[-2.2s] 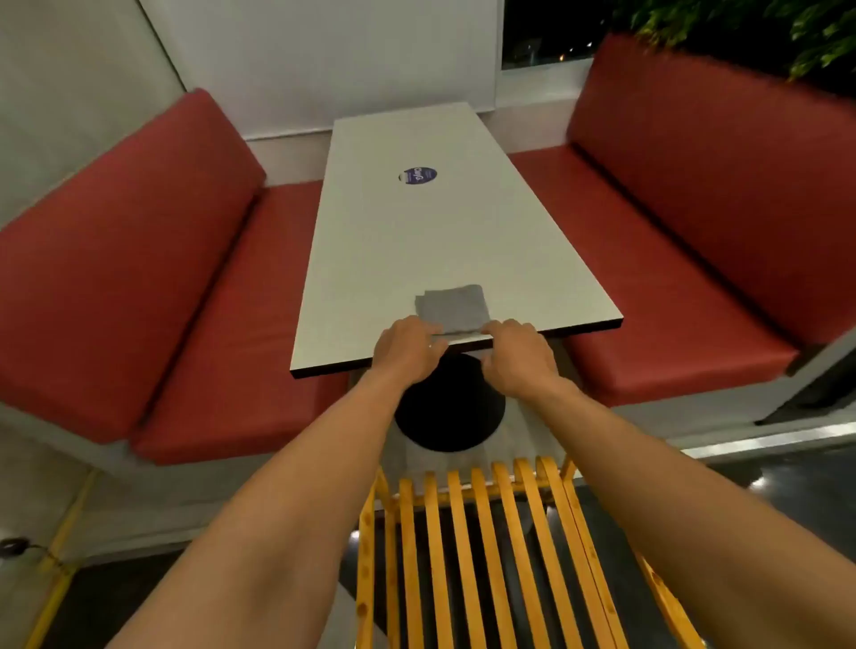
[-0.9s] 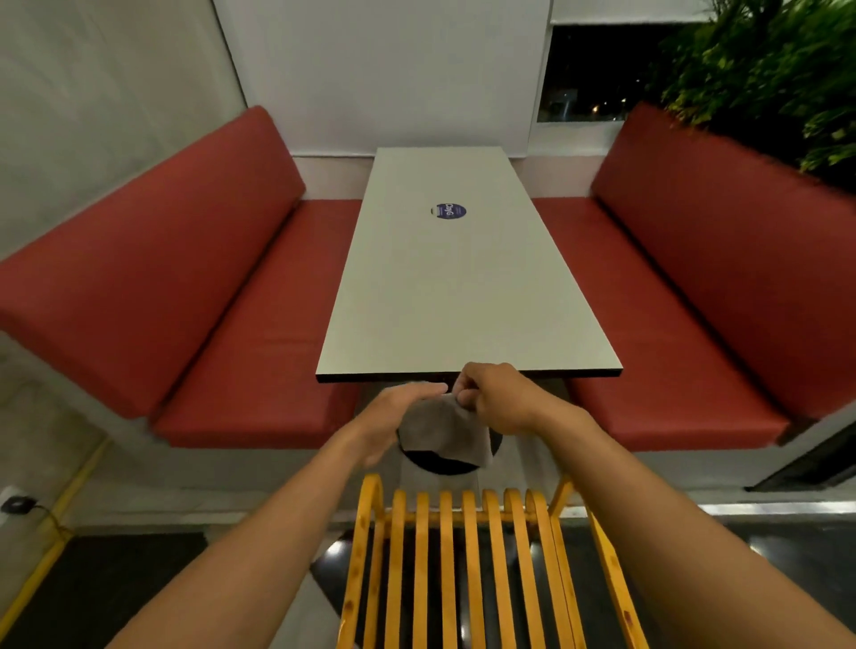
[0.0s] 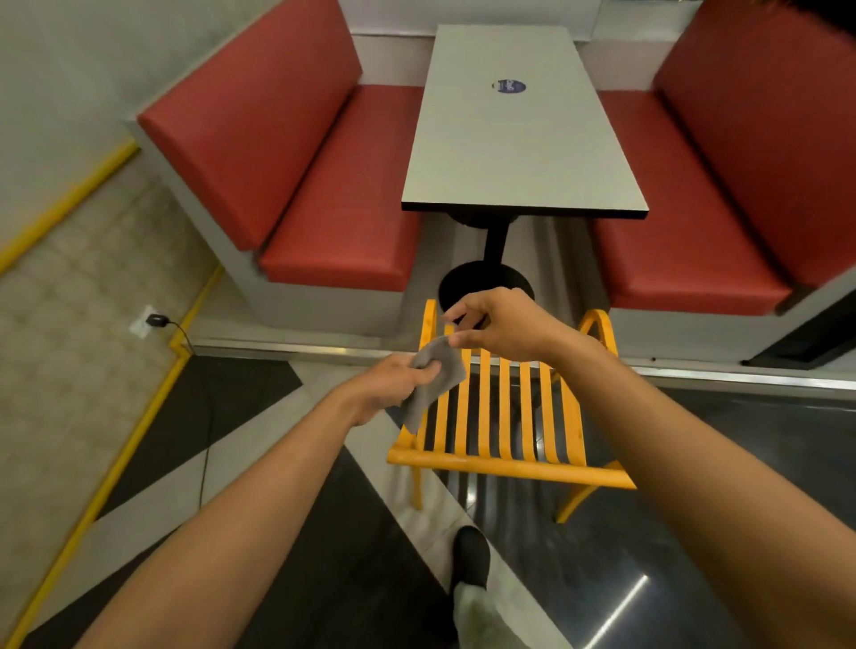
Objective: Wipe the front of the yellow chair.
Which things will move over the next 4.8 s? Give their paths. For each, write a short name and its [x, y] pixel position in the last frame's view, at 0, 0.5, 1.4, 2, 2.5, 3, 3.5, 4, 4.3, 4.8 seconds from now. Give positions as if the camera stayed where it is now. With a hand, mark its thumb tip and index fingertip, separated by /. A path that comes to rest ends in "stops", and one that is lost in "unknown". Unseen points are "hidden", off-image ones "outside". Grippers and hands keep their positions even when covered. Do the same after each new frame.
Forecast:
gray rag: [436, 375] [433, 447] [500, 473] [474, 457] [488, 458] [467, 456] [618, 450] [479, 426] [510, 459] [631, 478]
left hand: [440, 360]/[444, 368] [436, 447]/[431, 434] [490, 456]/[498, 460] [497, 457]/[461, 438] [478, 443]/[489, 445] [495, 463]/[483, 434] [611, 446]/[622, 474] [478, 428]/[489, 447] [536, 454]/[500, 437] [659, 475]/[614, 463]
right hand: [449, 340]/[445, 320] [515, 444]/[511, 416] [588, 472]/[575, 436] [605, 480]/[598, 445] [612, 489]/[609, 453] [632, 496]/[631, 460] [673, 488]/[669, 447] [681, 490]/[667, 451] [684, 490]/[669, 449] [691, 485]/[677, 450]

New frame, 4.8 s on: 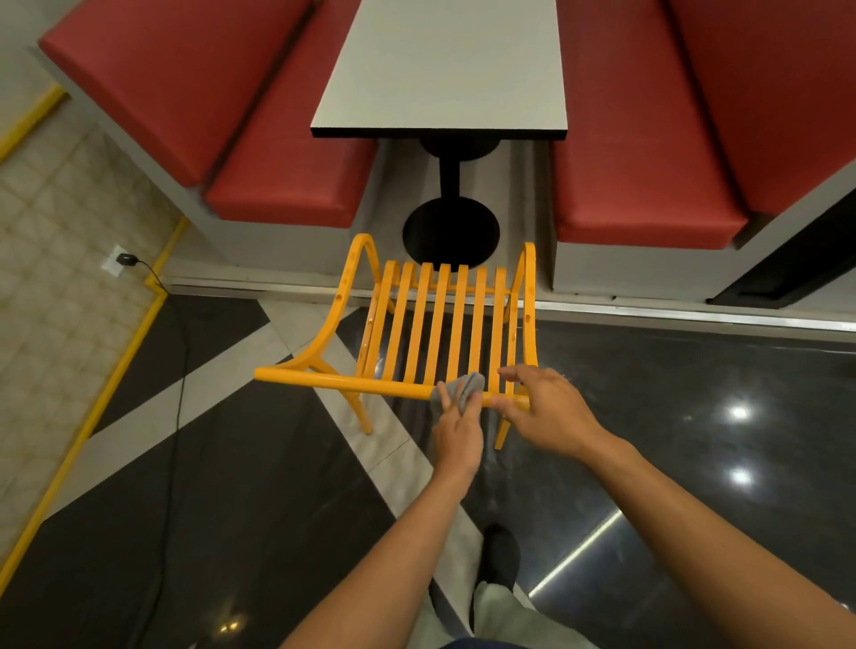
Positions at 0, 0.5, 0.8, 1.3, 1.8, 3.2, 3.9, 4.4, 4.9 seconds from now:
gray rag: [459, 392] [367, 369] [424, 379] [535, 394] [413, 357] [496, 370] [545, 391] [564, 392] [461, 369]
left hand: [476, 388]/[454, 381] [365, 365]/[369, 369] [439, 375]/[403, 369] [536, 393]/[540, 401] [420, 362]/[425, 381] [502, 372]/[511, 397] [545, 395]/[561, 408] [559, 378]/[564, 392] [465, 365]/[456, 381]
right hand: [493, 396]/[499, 367] [528, 395]/[532, 365] [546, 411]/[545, 375] [585, 408]/[568, 372] [582, 419]/[567, 380] [627, 428]/[615, 393] [646, 427]/[631, 392] [646, 428]/[627, 393] [631, 435]/[617, 403]

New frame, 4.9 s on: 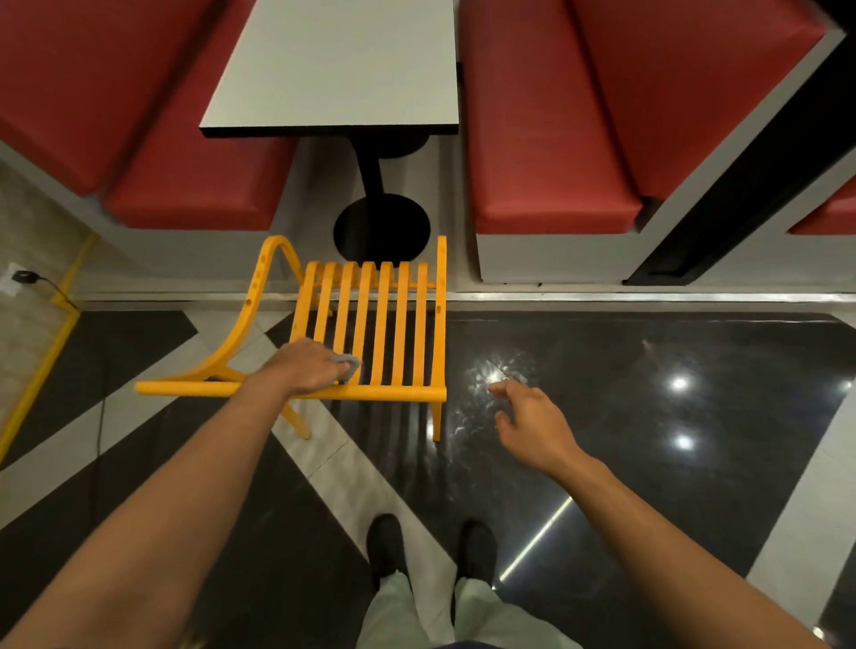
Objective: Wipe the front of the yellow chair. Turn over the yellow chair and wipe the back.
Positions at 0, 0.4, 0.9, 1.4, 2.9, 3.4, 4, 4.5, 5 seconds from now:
gray rag: [346, 365] [433, 385] [273, 355] [262, 415] [490, 425] [408, 442] [121, 491] [35, 427] [91, 316]
left hand: [349, 361]/[344, 377] [423, 388]/[421, 388] [265, 362]/[267, 355] [245, 397]/[257, 407] [461, 426]/[468, 411] [414, 412]/[423, 421] [115, 462]/[155, 465] [19, 403]/[67, 394] [84, 294]/[119, 310]
right hand: [503, 414]/[494, 385] [488, 415]/[483, 386] [452, 413]/[446, 387] [445, 406]/[439, 378] [534, 402]/[528, 387] [408, 404]/[402, 404] [118, 447]/[104, 451] [13, 388]/[7, 385] [87, 289]/[91, 286]

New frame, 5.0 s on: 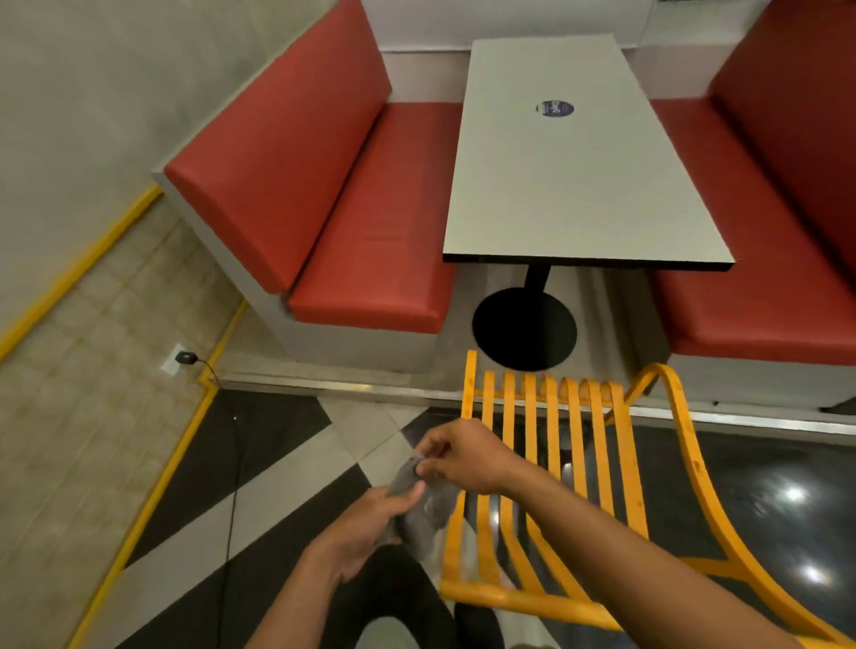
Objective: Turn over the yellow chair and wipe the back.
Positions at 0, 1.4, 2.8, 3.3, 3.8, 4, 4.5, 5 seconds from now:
gray rag: [423, 506] [439, 337] [476, 352] [440, 330] [469, 364] [467, 365] [464, 343] [466, 385]
left hand: [425, 482]/[436, 490] [445, 322]/[441, 344] [480, 348]/[480, 360] [447, 321]/[450, 339] [472, 356]/[469, 374] [474, 361]/[472, 376] [460, 346]/[469, 348] [467, 381]/[465, 396]
right hand: [418, 470]/[417, 463] [493, 377]/[500, 378] [471, 339]/[471, 339] [473, 335]/[481, 335] [466, 324]/[477, 326] [467, 328]/[479, 327] [449, 322]/[458, 317] [450, 315]/[453, 308]

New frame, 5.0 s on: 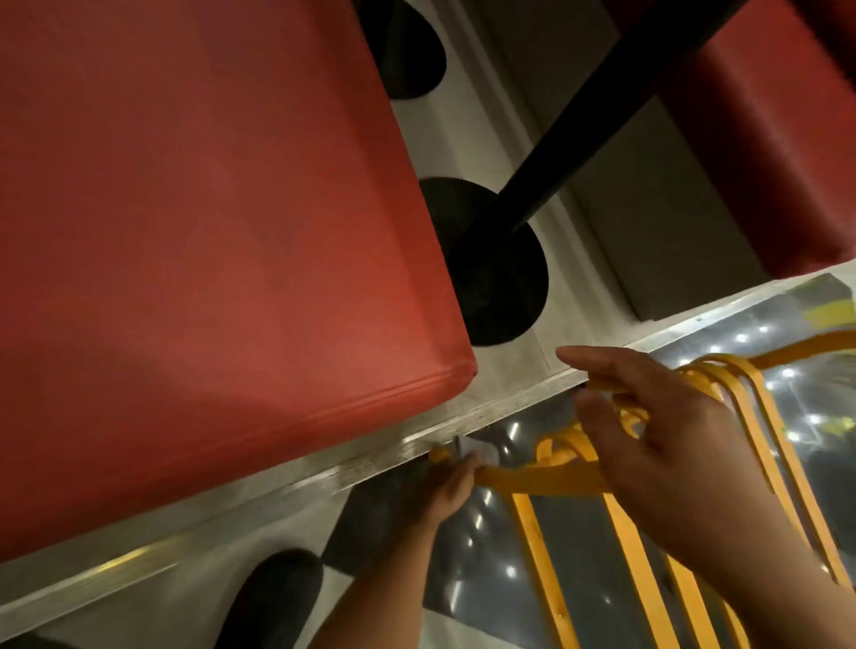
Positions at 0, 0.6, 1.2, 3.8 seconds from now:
gray rag: [476, 452] [486, 455] [707, 462] hidden
left hand: [486, 451]/[477, 474] [496, 457]/[499, 477] [735, 452]/[672, 454] unknown
right hand: [586, 399]/[562, 353] [582, 414]/[575, 372] outside unknown

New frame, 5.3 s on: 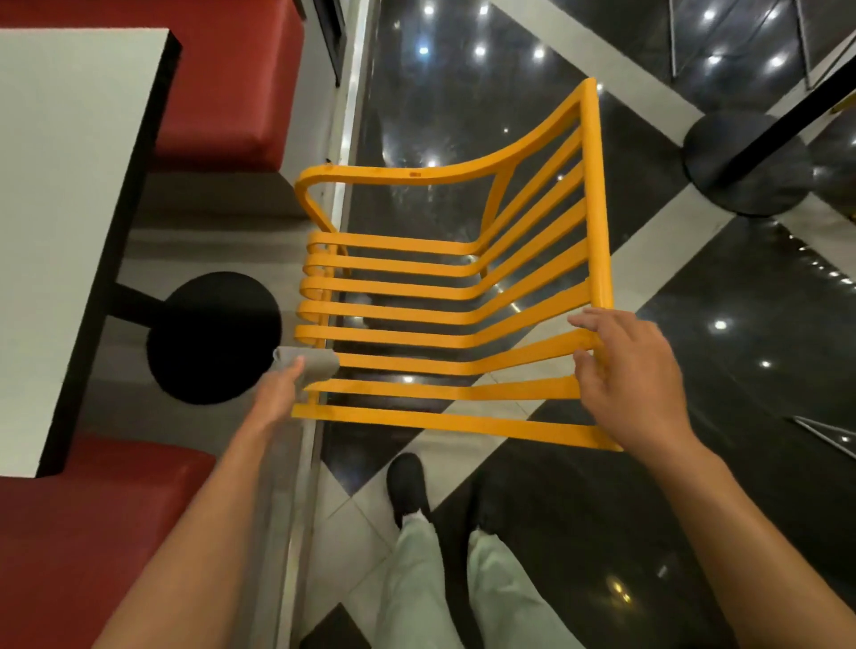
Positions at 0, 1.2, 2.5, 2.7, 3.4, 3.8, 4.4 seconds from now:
gray rag: [308, 364] [359, 397] [484, 448] [478, 454] [272, 422] [300, 400] [318, 430]
left hand: [306, 361]/[307, 368] [360, 396]/[354, 418] [455, 422]/[478, 425] [445, 429]/[462, 430] [255, 420]/[276, 401] [271, 419]/[293, 402] [286, 436]/[312, 415]
right hand: [583, 354]/[576, 316] [509, 386]/[503, 358] [513, 423]/[499, 398] [505, 429]/[492, 404] [413, 401]/[405, 382] [389, 374]/[383, 361] [409, 423]/[395, 407]

